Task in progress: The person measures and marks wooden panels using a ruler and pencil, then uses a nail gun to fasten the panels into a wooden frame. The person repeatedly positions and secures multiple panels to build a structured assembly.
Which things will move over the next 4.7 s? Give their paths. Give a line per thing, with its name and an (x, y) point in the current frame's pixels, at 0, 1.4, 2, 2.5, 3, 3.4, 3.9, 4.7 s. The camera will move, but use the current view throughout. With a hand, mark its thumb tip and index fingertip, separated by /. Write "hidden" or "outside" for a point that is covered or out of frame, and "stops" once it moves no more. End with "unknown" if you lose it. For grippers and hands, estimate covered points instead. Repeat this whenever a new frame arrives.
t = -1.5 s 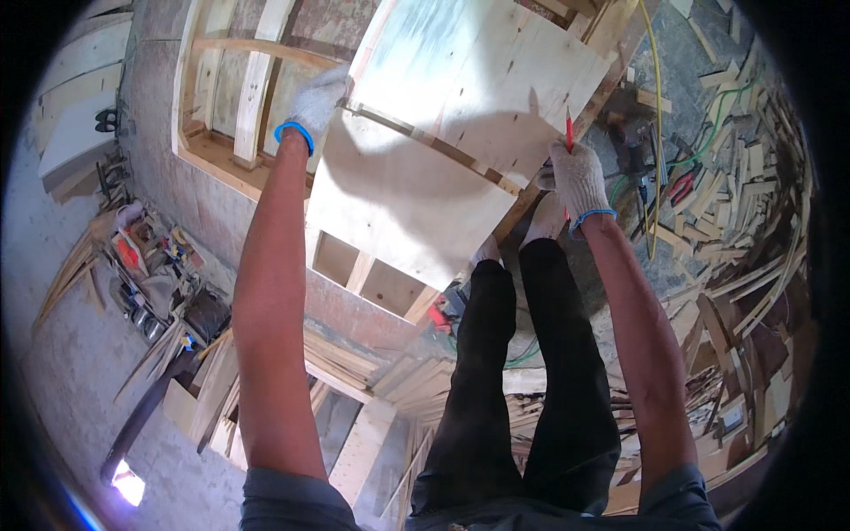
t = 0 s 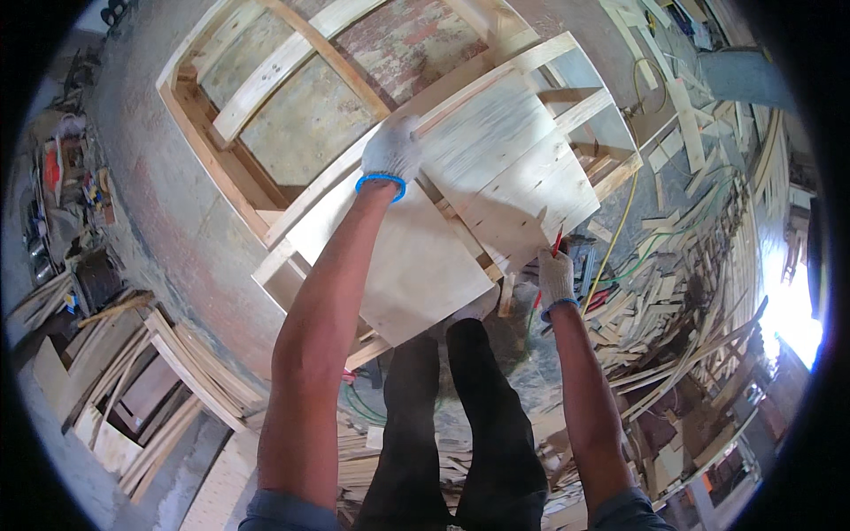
pale plywood panel with small knot: (502, 166) (505, 173) (503, 172) (471, 152) (530, 186) (534, 188) stops
red pencil: (555, 247) (554, 249) (548, 246) (545, 261) (536, 263) (563, 223) (580, 197) (561, 200)
left hand: (413, 133)/(414, 122) (411, 130)/(413, 117) (403, 120)/(399, 109) (392, 114)/(389, 100) (547, 199)/(559, 180) stops
right hand: (543, 246)/(534, 254) (541, 244)/(528, 251) (532, 248)/(523, 248) (538, 255)/(524, 252) (539, 271)/(519, 268) (564, 234)/(550, 226) (579, 209)/(560, 207) (560, 212)/(541, 210)

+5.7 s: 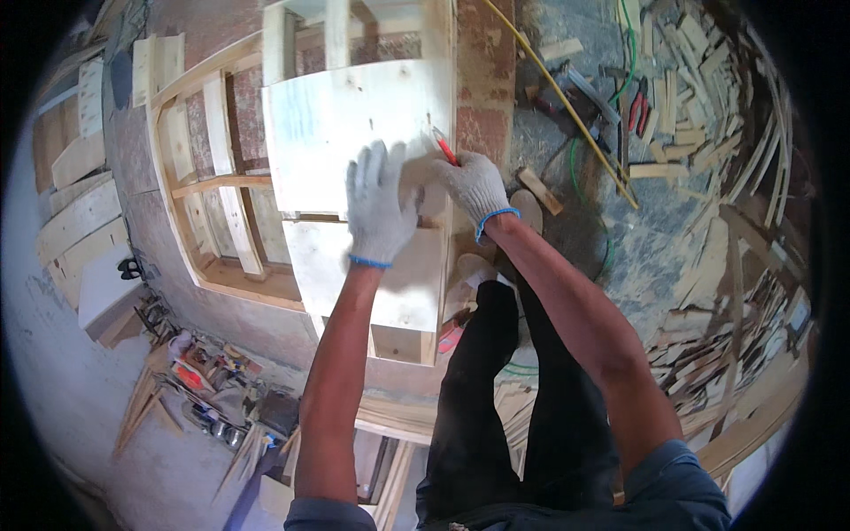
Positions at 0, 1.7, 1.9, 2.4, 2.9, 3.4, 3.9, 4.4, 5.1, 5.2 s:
red pencil: (446, 150) (747, 466) (749, 460) (745, 467) (775, 415) (773, 414) hidden (782, 407) stops
right hand: (435, 164)/(452, 174) (753, 462)/(744, 458) (753, 455)/(752, 452) (752, 462)/(748, 456) (778, 415)/(777, 411) (778, 411)/(771, 411) unknown

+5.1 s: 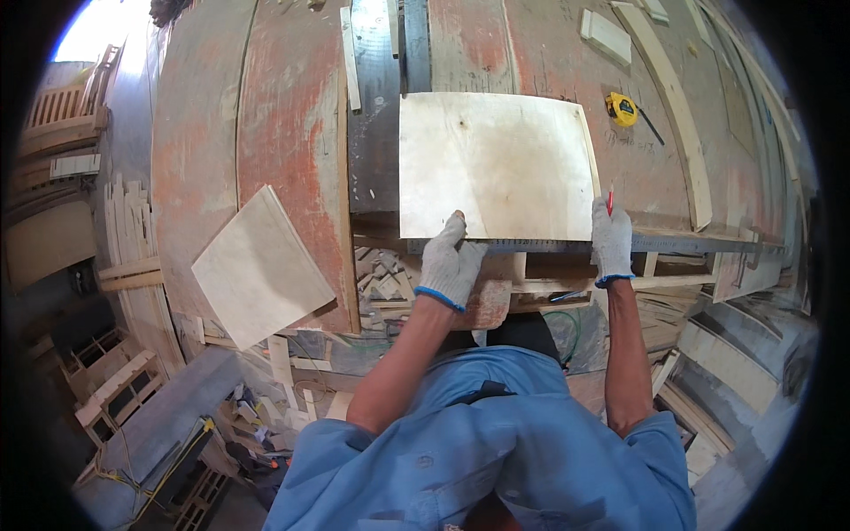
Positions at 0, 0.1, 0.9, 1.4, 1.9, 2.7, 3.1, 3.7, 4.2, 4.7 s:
pale plywood panel with small knot: (497, 166) (496, 164) (495, 143) (494, 136) (492, 125) (490, 97) (488, 81) (484, 64) (487, 52) (502, 55)
red pencil: (610, 203) (609, 203) (602, 177) (596, 169) (589, 158) (587, 128) (584, 114) (580, 92) (578, 80) (589, 84)
left hand: (455, 212)/(473, 206) (456, 211)/(470, 202) (456, 200)/(468, 196) (476, 201)/(469, 202) (480, 188)/(474, 187) (450, 145)/(460, 142) (448, 128)/(454, 128) (445, 106)/(448, 107) (445, 91)/(441, 94) (441, 83)/(443, 78)
right hand: (599, 200)/(598, 217) (599, 197)/(598, 214) (592, 174)/(593, 192) (586, 169)/(588, 184) (580, 157)/(583, 166) (580, 128)/(581, 139) (576, 112)/(579, 127) (572, 91)/(574, 103) (570, 79)/(573, 93) (583, 87)/(579, 97)

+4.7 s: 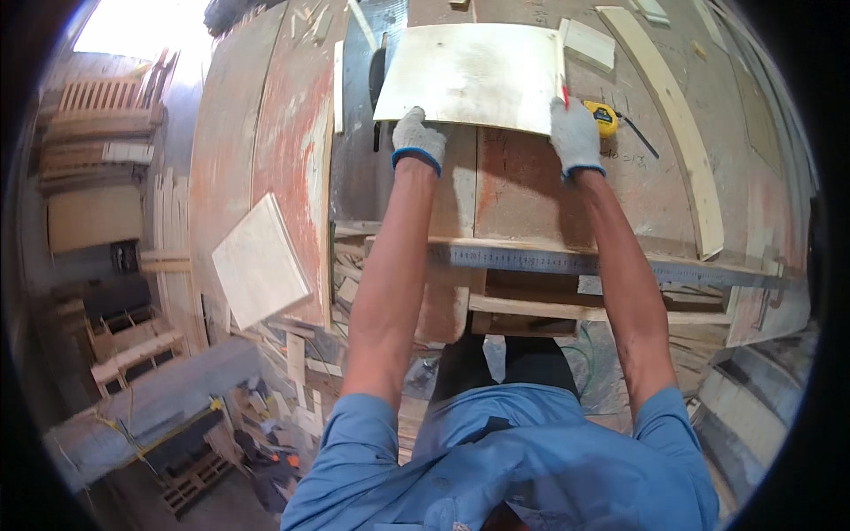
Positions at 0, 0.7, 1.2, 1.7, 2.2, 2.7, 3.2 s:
pale plywood panel with small knot: (471, 76) (332, 384) (455, 450) (470, 427) (457, 427) (455, 442) (440, 469)
red pencil: (566, 96) (480, 347) (474, 314) (421, 367) (406, 338) hidden hidden
left hand: (416, 107)/(422, 102) (340, 443)/(338, 433) (464, 478)/(465, 472) (479, 461)/(481, 453) (474, 451)/(475, 448) (473, 460)/(473, 455) (464, 481)/(465, 477)
right hand: (556, 99)/(560, 111) (472, 350)/(472, 346) (473, 310)/(474, 296) (425, 368)/(427, 360) (400, 344)/(403, 332) (443, 418)/(452, 414) (423, 460)/(429, 458)

